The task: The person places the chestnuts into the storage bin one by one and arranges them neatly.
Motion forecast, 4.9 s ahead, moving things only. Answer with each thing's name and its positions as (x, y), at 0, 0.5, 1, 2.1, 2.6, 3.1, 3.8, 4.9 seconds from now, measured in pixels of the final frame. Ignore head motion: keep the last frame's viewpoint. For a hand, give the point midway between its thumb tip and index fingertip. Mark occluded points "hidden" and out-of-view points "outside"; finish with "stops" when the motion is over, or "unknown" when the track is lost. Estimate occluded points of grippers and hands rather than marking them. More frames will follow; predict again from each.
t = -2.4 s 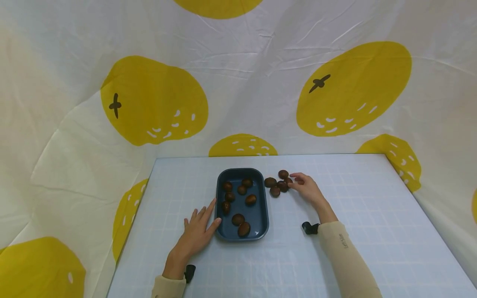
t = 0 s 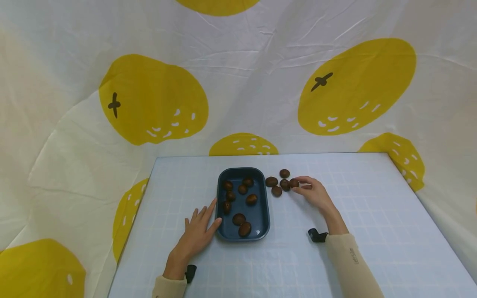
brown chestnut: (294, 183) (286, 181) (277, 180) (247, 175) (241, 176) (236, 210) stops
right hand: (294, 185) (286, 184) (275, 182) (246, 176) (240, 178) (241, 178) (263, 175) (289, 179)

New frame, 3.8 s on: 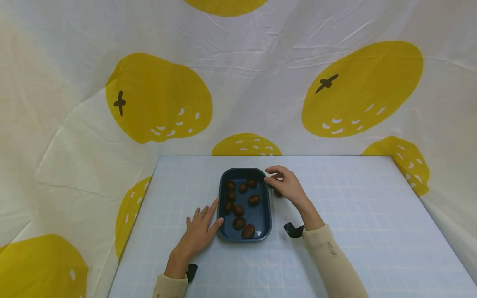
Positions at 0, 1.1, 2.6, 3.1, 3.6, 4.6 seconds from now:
brown chestnut: (288, 186) (288, 186) (287, 187) (288, 188) (289, 185) (278, 178)
right hand: (265, 176) (291, 181) (289, 190) (289, 190) (290, 187) (279, 180)

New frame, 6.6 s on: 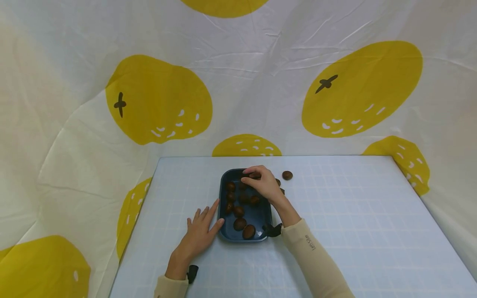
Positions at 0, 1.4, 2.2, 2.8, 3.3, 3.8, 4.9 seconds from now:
right hand: (242, 177) (280, 183) (280, 194) (280, 198) (280, 196) (282, 193) (280, 186)

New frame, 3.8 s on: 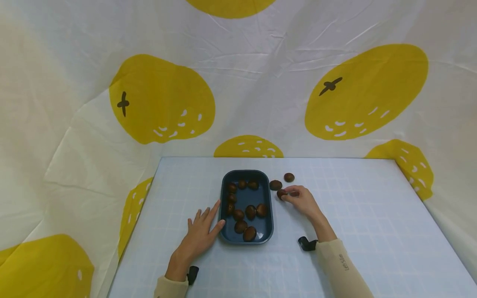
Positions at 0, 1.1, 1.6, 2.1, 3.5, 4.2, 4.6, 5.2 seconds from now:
brown chestnut: (282, 195) (281, 187) (274, 181) (259, 176) (244, 204) stops
right hand: (284, 195) (282, 188) (275, 182) (259, 178) (247, 180) (264, 174) (281, 172) (291, 176)

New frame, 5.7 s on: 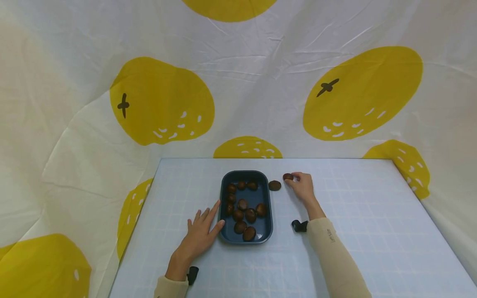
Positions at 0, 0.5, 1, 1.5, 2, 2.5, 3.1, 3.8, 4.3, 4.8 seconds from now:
brown chestnut: (288, 177) (288, 177) (289, 177) (288, 176) (285, 173) (274, 172) (253, 173) (243, 177) (240, 196) (240, 196)
right hand: (290, 178) (289, 179) (290, 178) (289, 178) (286, 174) (275, 173) (253, 175) (243, 178) (245, 178) (257, 173)

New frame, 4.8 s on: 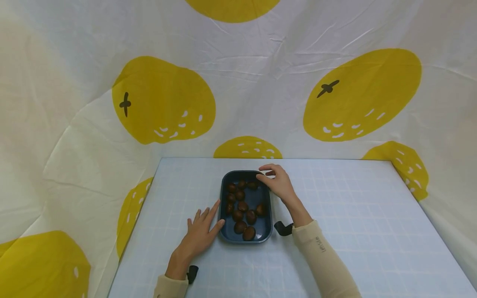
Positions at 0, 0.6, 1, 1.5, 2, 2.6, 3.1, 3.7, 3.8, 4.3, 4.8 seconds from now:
brown chestnut: (276, 185) (276, 185) (276, 185) (275, 185) (275, 185) (276, 185) (276, 181) (275, 177) (274, 176) (266, 174) (253, 175)
right hand: (258, 173) (273, 177) (276, 182) (275, 186) (275, 186) (276, 186) (277, 182) (275, 177) (274, 176) (265, 174) (251, 175)

